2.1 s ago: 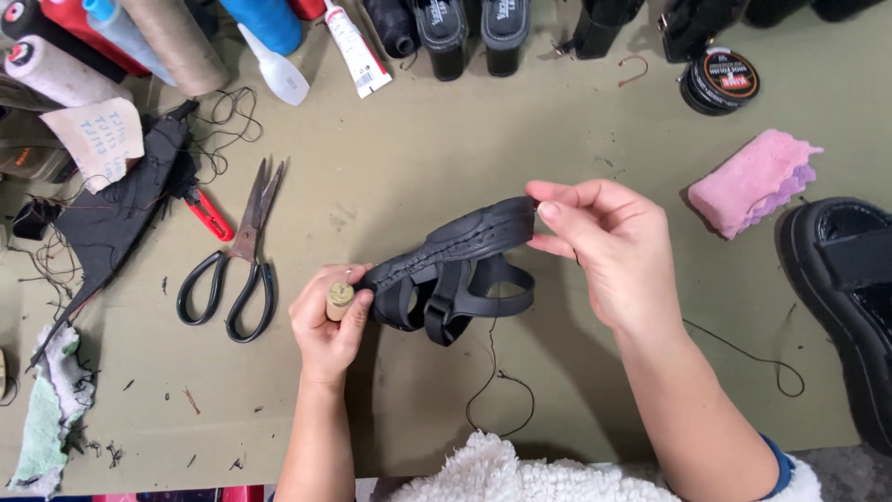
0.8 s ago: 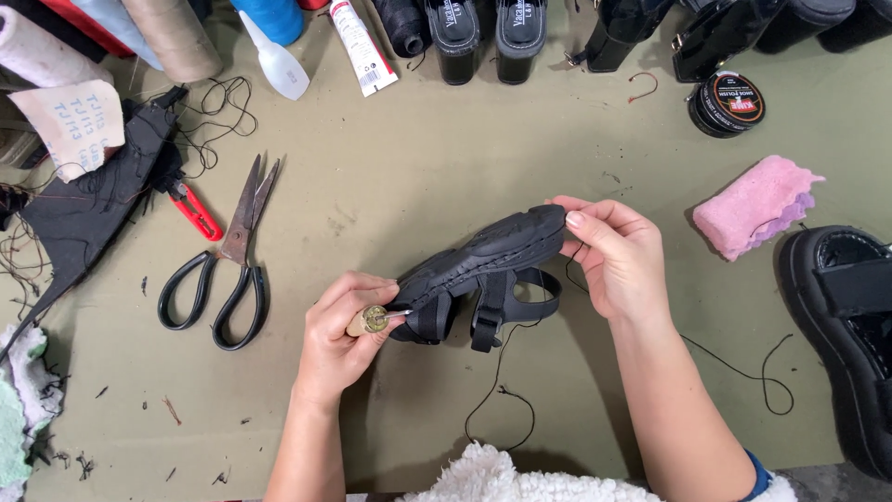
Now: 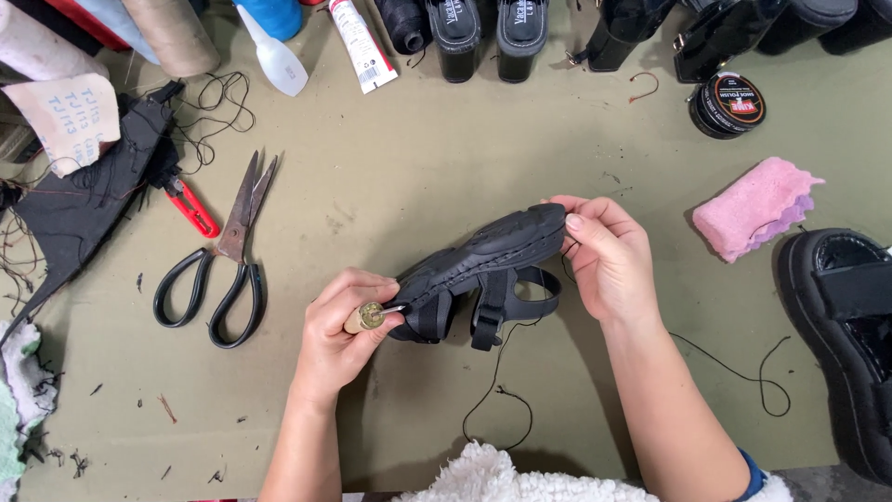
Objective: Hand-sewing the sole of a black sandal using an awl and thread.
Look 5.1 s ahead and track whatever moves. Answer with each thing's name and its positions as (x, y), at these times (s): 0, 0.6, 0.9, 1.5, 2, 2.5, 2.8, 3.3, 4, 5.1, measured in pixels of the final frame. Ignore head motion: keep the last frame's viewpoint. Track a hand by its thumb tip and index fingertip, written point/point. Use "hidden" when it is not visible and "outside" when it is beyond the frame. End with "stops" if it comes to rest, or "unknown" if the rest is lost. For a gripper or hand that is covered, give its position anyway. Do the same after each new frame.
black strappy sandal: (474, 268) (478, 272) (462, 284) (457, 292) (458, 291) (458, 292) (458, 291) (521, 285) (469, 279) (444, 293)
wooden-handled awl: (369, 317) (378, 315) (415, 358) (459, 342) (466, 336) (472, 332) (459, 332) (408, 314) (353, 294) (314, 283)
black sewing thread: (704, 353) (682, 342) (682, 342) (682, 342) (682, 342) (682, 342) (682, 342) (682, 342) (682, 342) (691, 348)
left hand: (403, 315)/(396, 293) (405, 306)/(396, 287) (398, 390)/(398, 351) (444, 376)/(436, 363) (458, 368)/(443, 355) (465, 365)/(451, 349) (458, 360)/(434, 355) (441, 290)/(423, 332) (386, 323)/(368, 295) (339, 307)/(334, 285)
right hand: (568, 218)/(575, 219) (514, 264)/(532, 213) (512, 277)/(534, 236) (505, 293)/(527, 251) (509, 286)/(530, 249) (506, 284)/(528, 249) (509, 287)/(528, 251) (515, 284)/(532, 249) (546, 241)/(541, 221) (556, 253)/(528, 235)

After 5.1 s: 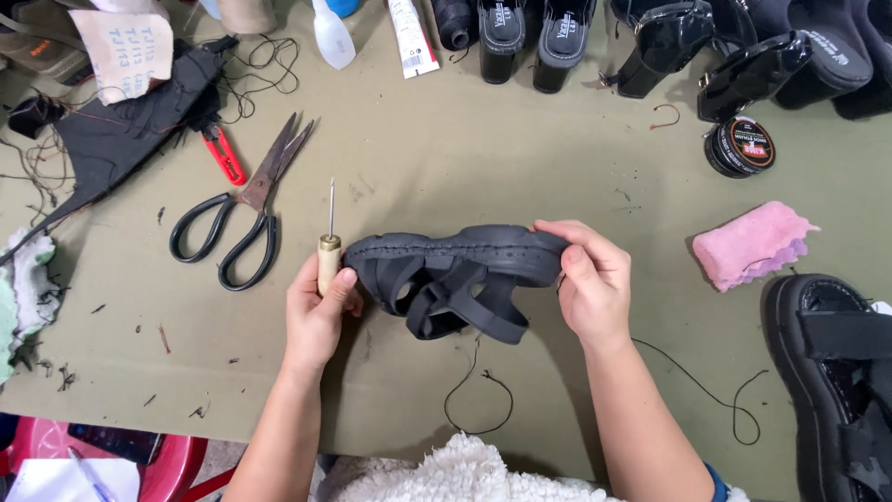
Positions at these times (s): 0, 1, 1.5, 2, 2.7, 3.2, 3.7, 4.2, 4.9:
black strappy sandal: (453, 272) (422, 269) (417, 270) (418, 272) (419, 268) (419, 261) (421, 260) (428, 260) (443, 256)
wooden-handled awl: (330, 244) (290, 236) (288, 233) (291, 235) (292, 236) (292, 236) (293, 236) (298, 245) (321, 243)
black sewing thread: (676, 363) (689, 372) (695, 379) (695, 378) (688, 380) (684, 376) (675, 369) stops
left hand: (350, 270)/(349, 250) (320, 257)/(317, 242) (316, 255)/(315, 241) (320, 254)/(316, 241) (322, 257)/(320, 246) (323, 256)/(320, 242) (323, 255)/(320, 242) (329, 264)/(323, 249) (345, 264)/(342, 260)
right hand: (566, 247)/(541, 228) (531, 264)/(510, 236) (542, 267)/(517, 241) (562, 263)/(530, 253) (579, 239)/(569, 208) (542, 244)/(552, 245) (537, 240)/(543, 249) (539, 237)/(551, 252) (565, 228)/(571, 238)

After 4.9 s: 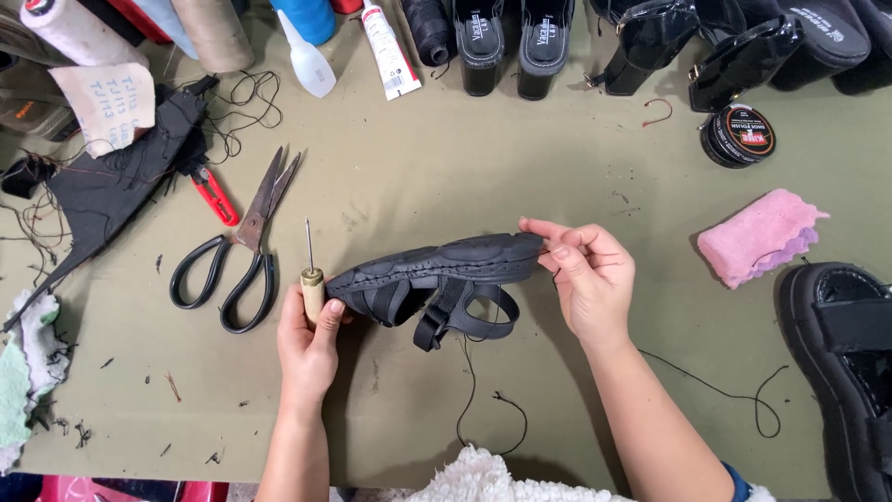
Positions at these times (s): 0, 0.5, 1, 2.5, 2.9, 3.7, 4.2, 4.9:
black strappy sandal: (435, 280) (441, 270) (444, 270) (418, 294) (366, 279) (372, 273) (376, 268) (426, 276)
wooden-handled awl: (312, 278) (318, 282) (326, 294) (315, 274) (327, 267) hidden hidden (342, 304)
black sewing thread: (686, 372) (675, 362) (673, 359) (671, 368) (624, 364) (612, 357) (608, 361) (634, 360)
left hand: (338, 296)/(335, 292) (341, 304)/(336, 291) (348, 314)/(339, 299) (338, 304)/(344, 305) (349, 315)/(354, 312) (353, 319)/(366, 316) (358, 323)/(371, 319) (365, 331)/(363, 333)
right hand: (555, 242)/(563, 252) (548, 236)/(552, 248) (554, 227)/(553, 239) (529, 257)/(537, 264) (466, 259)/(474, 258) (458, 282)/(474, 271) (449, 290)/(466, 283) (510, 289)/(526, 297)

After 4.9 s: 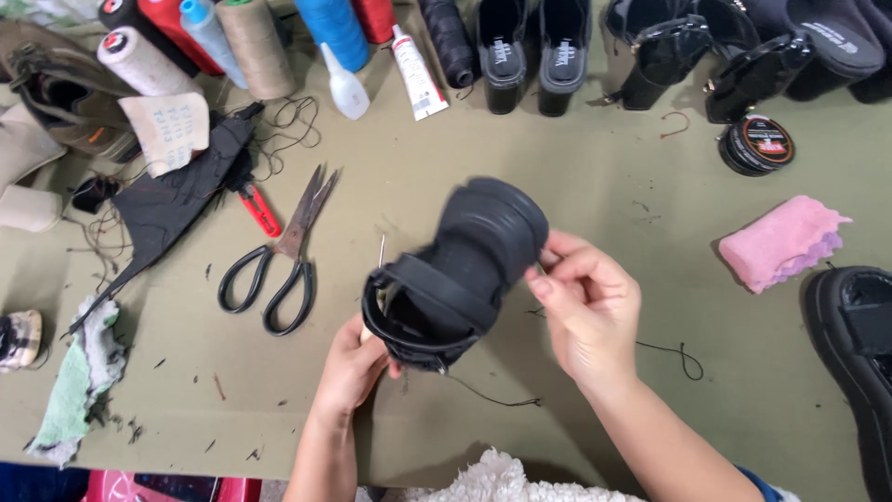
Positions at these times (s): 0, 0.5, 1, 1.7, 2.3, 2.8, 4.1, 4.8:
black strappy sandal: (453, 275) (483, 299) (483, 299) (483, 299) (511, 300) (519, 321) (511, 313) (491, 336)
wooden-handled awl: (372, 307) (326, 286) (768, 427) (583, 321) (477, 260) (430, 327) (497, 354) (512, 367)
black sewing thread: (652, 346) (611, 334) stops
left hand: (394, 332)/(392, 334) (379, 309)/(376, 296) (775, 474)/(798, 433) outside/(467, 34) (473, 273)/(470, 271) (451, 314)/(447, 318) (489, 384)/(473, 353) (507, 383)/(485, 364)
right hand: (532, 282)/(548, 290) (787, 161)/(791, 158) (822, 50)/(824, 50) (351, 351)/(331, 333) (583, 366)/(581, 350) (539, 355)/(544, 312) (531, 442)/(512, 355) (520, 434)/(499, 367)

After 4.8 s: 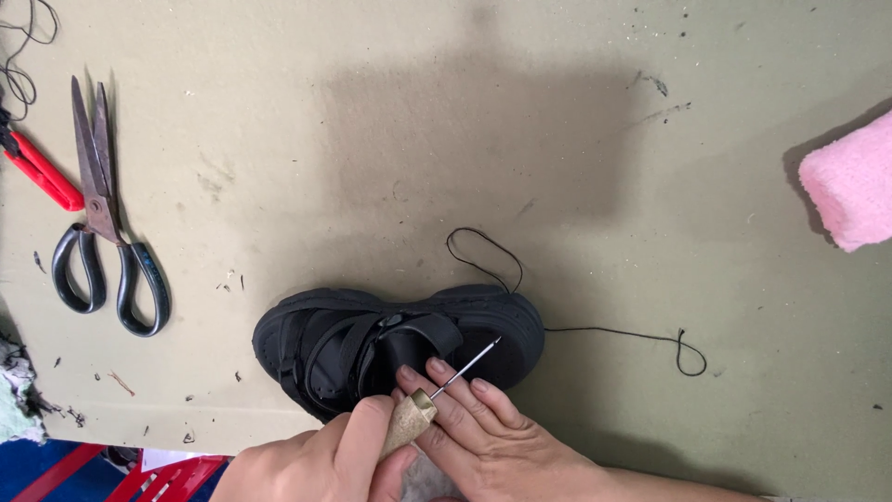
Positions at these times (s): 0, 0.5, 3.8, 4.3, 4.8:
black strappy sandal: (399, 346) (399, 347) (365, 366) (369, 361) (373, 356)
right hand: (437, 479)/(402, 406) (434, 485)/(404, 407) (454, 411)/(423, 423) unknown

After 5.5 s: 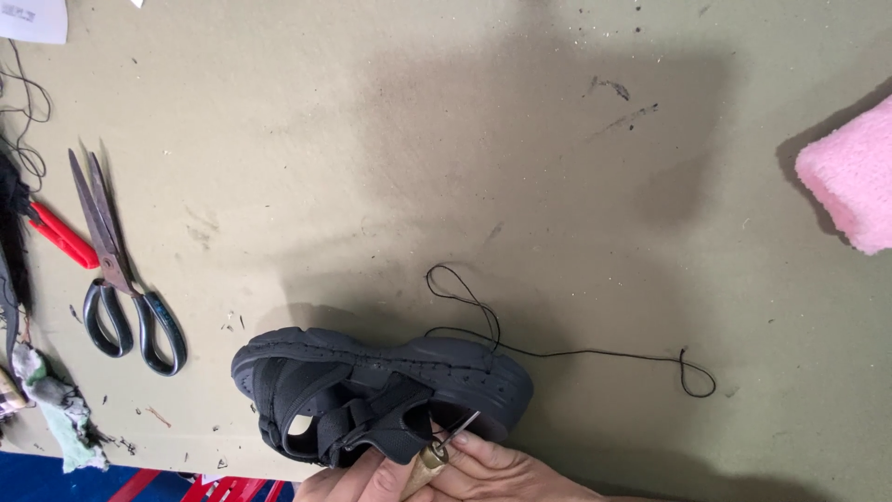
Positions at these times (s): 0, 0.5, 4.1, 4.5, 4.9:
black strappy sandal: (379, 390) (382, 392) (370, 372) (364, 374) (368, 379)
left hand: (434, 456)/(415, 423) (428, 476)/(412, 427) unknown
right hand: outside/(403, 479) outside/(405, 482) (416, 416)/(424, 362) (450, 408)/(432, 382) (457, 420)/(419, 396)

